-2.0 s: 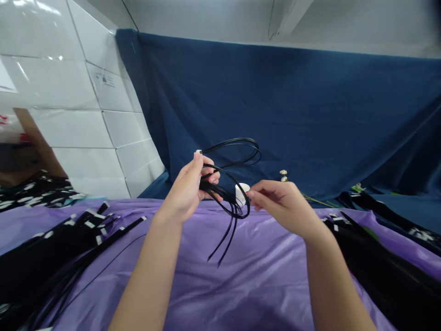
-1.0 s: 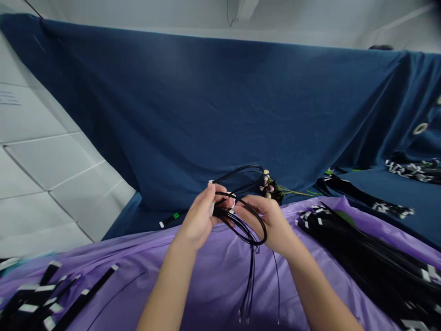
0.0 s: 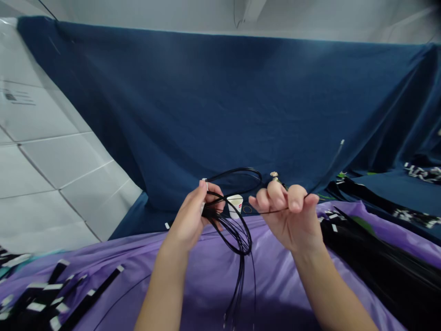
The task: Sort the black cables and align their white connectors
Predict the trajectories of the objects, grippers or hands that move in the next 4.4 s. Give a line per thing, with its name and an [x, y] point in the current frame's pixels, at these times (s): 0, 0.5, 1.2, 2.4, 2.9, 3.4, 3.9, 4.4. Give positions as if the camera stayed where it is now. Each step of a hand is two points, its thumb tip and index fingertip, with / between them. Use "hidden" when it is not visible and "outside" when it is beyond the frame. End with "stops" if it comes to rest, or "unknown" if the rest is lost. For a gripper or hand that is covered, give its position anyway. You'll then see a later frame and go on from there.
looped black cable bundle with white connectors: [229, 213] [224, 222] [227, 225] [233, 228] [234, 227] [234, 227] [235, 225] [242, 233]
left hand: [209, 177]/[220, 193] [213, 182]/[225, 201] [214, 182]/[228, 205] [219, 187]/[234, 206] [219, 186]/[235, 204] [218, 186]/[235, 203] [221, 187]/[236, 204] [234, 194]/[244, 209]
right hand: [306, 198]/[286, 211] [253, 208]/[248, 211] [256, 206]/[252, 210] [257, 205]/[255, 211] [261, 206]/[258, 216] [261, 208]/[257, 217] [256, 200]/[254, 203] [245, 207]/[241, 206]

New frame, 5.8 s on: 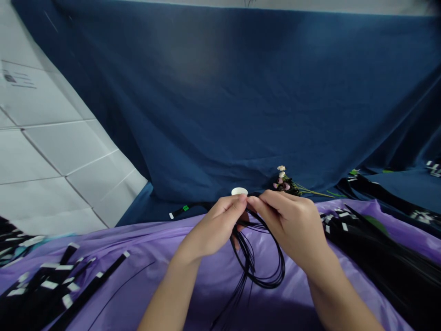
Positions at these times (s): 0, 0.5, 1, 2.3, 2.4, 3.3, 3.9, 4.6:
looped black cable bundle with white connectors: [253, 235] [257, 241] [256, 226] [243, 205] [243, 205] [251, 209] [255, 213] [256, 215]
left hand: [249, 194]/[252, 214] [250, 196]/[253, 223] [239, 183]/[245, 206] [220, 169]/[227, 193] [221, 169]/[227, 191] [232, 177]/[238, 198] [238, 184]/[250, 196] [238, 186]/[249, 198]
right hand: [252, 200]/[268, 217] [252, 199]/[270, 216] [260, 193]/[265, 187] [269, 178]/[260, 180] [273, 177]/[262, 172] [298, 179]/[289, 179] [263, 200]/[266, 214] [265, 200]/[267, 215]

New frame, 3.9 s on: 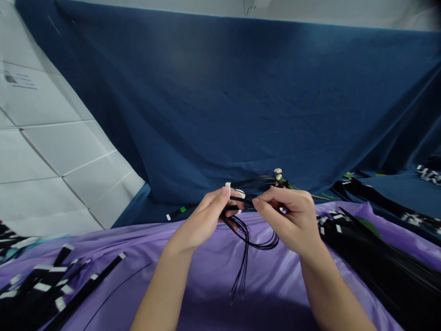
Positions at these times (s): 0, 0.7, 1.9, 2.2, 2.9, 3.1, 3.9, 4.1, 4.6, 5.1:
looped black cable bundle with white connectors: [249, 214] [250, 216] [248, 222] [233, 199] [244, 191] [246, 190] [246, 192] [240, 191] [242, 194] [244, 197]
left hand: [233, 186]/[245, 198] [233, 188]/[245, 200] [230, 189]/[234, 215] [204, 169]/[212, 187] [207, 172]/[224, 195] [208, 173]/[225, 195] [210, 175]/[228, 197] [209, 173]/[226, 192] [213, 170]/[223, 190] [221, 173]/[225, 191]
right hand: [257, 201]/[260, 215] [258, 201]/[261, 216] [250, 202]/[249, 198] [250, 207]/[263, 203] [233, 208]/[232, 210] [234, 206]/[229, 205] [237, 205]/[234, 204] [236, 204]/[233, 203] [274, 184]/[265, 187] [321, 163]/[293, 165]

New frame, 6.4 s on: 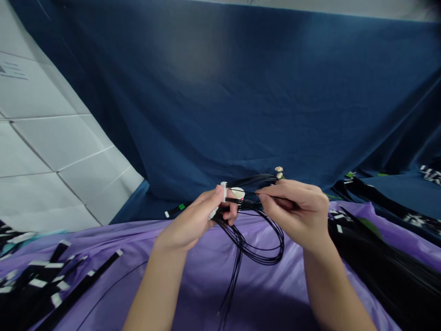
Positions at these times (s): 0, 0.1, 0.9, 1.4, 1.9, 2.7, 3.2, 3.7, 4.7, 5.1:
looped black cable bundle with white connectors: [248, 218] [248, 218] [252, 224] [238, 184] [242, 186] [250, 201] [249, 205] [251, 207] [261, 219] [269, 221]
left hand: [227, 183]/[237, 209] [228, 185]/[239, 210] [235, 191]/[240, 221] [200, 164]/[218, 185] [206, 168]/[224, 184] [224, 174]/[234, 197] [234, 182]/[241, 204] [235, 186]/[247, 204] [243, 198]/[255, 222] [223, 187]/[242, 221]
right hand: [263, 196]/[259, 201] [261, 199]/[255, 200] [249, 205]/[244, 201] [239, 200]/[247, 200] [238, 195]/[236, 196] [307, 153]/[293, 156] [272, 192]/[268, 192] [262, 192]/[262, 203] [258, 203]/[253, 212] [344, 206]/[340, 199]

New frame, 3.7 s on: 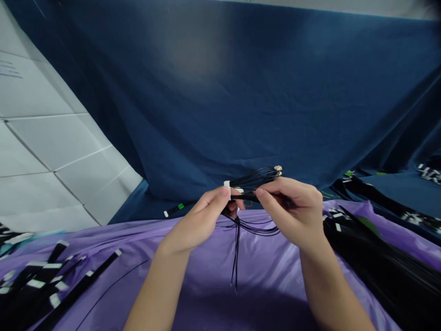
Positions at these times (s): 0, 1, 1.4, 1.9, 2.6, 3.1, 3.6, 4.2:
looped black cable bundle with white connectors: [249, 206] [259, 219] [266, 220] [254, 210] [252, 205] [257, 209] [251, 214] [257, 226]
left hand: [232, 185]/[245, 204] [241, 197]/[254, 221] [221, 186]/[240, 220] [198, 194]/[221, 231] [205, 185]/[229, 213] [212, 182]/[234, 204] [222, 184]/[230, 209] [233, 195]/[241, 223]
right hand: [260, 191]/[260, 202] [256, 203]/[251, 212] [341, 204]/[337, 198] [247, 217]/[243, 212] [240, 220]/[239, 218] [351, 195]/[333, 196] [362, 163]/[338, 166] [277, 213]/[269, 210]

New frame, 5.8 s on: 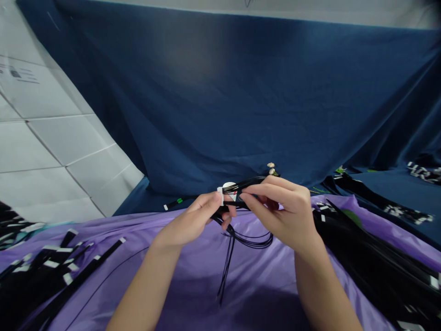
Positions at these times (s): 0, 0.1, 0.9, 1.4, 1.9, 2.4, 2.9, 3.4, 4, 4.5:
looped black cable bundle with white connectors: [244, 213] [244, 213] [246, 216] [247, 218] [251, 226] [248, 227] [248, 227] [248, 220] [238, 192] [239, 190]
left hand: [222, 192]/[235, 217] [223, 192]/[235, 217] [226, 192]/[235, 218] [227, 194]/[236, 220] [234, 201]/[244, 227] [229, 199]/[240, 228] [227, 200]/[238, 230] [226, 195]/[234, 222] [204, 175]/[217, 199] [205, 173]/[219, 195]
right hand: [247, 197]/[243, 199] [247, 197]/[243, 198] [248, 197]/[243, 198] [248, 199]/[244, 204] [247, 204]/[254, 207] [246, 207]/[251, 213] [246, 208]/[248, 213] [246, 202]/[250, 194] [241, 200]/[245, 209] [232, 201]/[231, 208]

